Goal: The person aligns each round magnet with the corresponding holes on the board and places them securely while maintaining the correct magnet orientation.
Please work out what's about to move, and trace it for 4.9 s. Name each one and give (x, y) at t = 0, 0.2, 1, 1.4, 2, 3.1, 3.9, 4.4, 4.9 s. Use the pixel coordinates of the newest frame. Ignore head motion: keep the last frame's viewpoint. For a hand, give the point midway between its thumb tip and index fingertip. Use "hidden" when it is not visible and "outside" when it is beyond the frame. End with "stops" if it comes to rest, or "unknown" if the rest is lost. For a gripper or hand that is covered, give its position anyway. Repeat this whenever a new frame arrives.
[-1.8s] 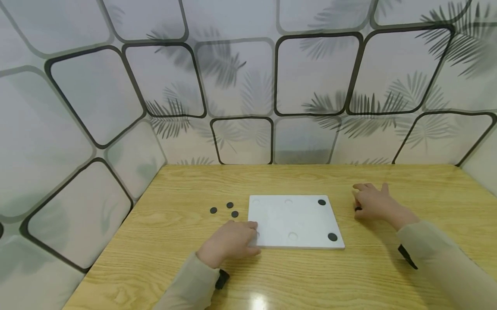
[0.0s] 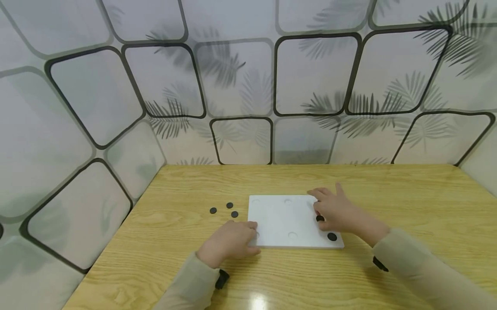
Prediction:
round black magnet: (320, 219) (312, 221) (293, 234) stops
right hand: (321, 220) (314, 223) (295, 235) (294, 236) (294, 236) (294, 237) (294, 238) (299, 228) (311, 226)

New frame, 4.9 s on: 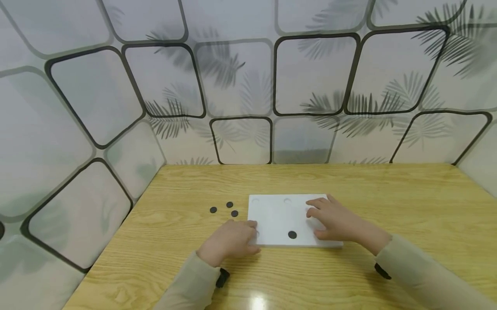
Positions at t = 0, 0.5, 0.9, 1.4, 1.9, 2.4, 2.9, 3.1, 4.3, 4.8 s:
round black magnet: (235, 214) (235, 214) (235, 214) (235, 214) (235, 214) (235, 214) (235, 214) (235, 214) (239, 210) (256, 203)
left hand: (254, 249) (254, 249) (254, 249) (254, 249) (249, 229) (241, 215) (235, 217) (234, 217) (237, 212) (255, 204)
right hand: (311, 225) (314, 228) (318, 231) (321, 235) stops

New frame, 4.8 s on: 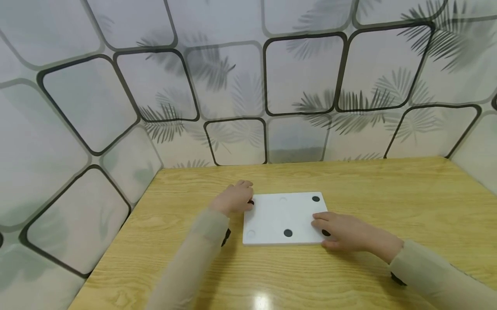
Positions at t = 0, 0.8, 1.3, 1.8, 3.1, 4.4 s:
round black magnet: (251, 202) (280, 202) stops
left hand: (250, 204) (279, 200) (284, 199) (286, 197) (284, 197) (263, 197)

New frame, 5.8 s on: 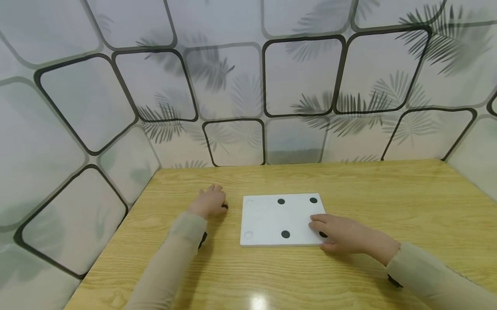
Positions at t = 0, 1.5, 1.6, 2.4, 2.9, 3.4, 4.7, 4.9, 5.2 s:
round black magnet: (225, 206) (242, 219) (244, 222) (249, 231) stops
left hand: (225, 207) (243, 217) (244, 219) (249, 226) (251, 229) (251, 229) (246, 233) (242, 226) (232, 222)

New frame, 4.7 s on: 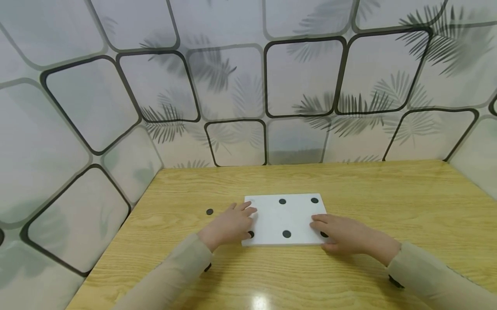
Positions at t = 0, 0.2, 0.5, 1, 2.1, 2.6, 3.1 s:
round black magnet: (210, 211) (210, 211) (210, 211) (210, 211) (214, 212) (233, 205) hidden
left hand: (248, 233) (243, 226) (233, 221) (215, 215) (215, 213) (230, 208) unknown

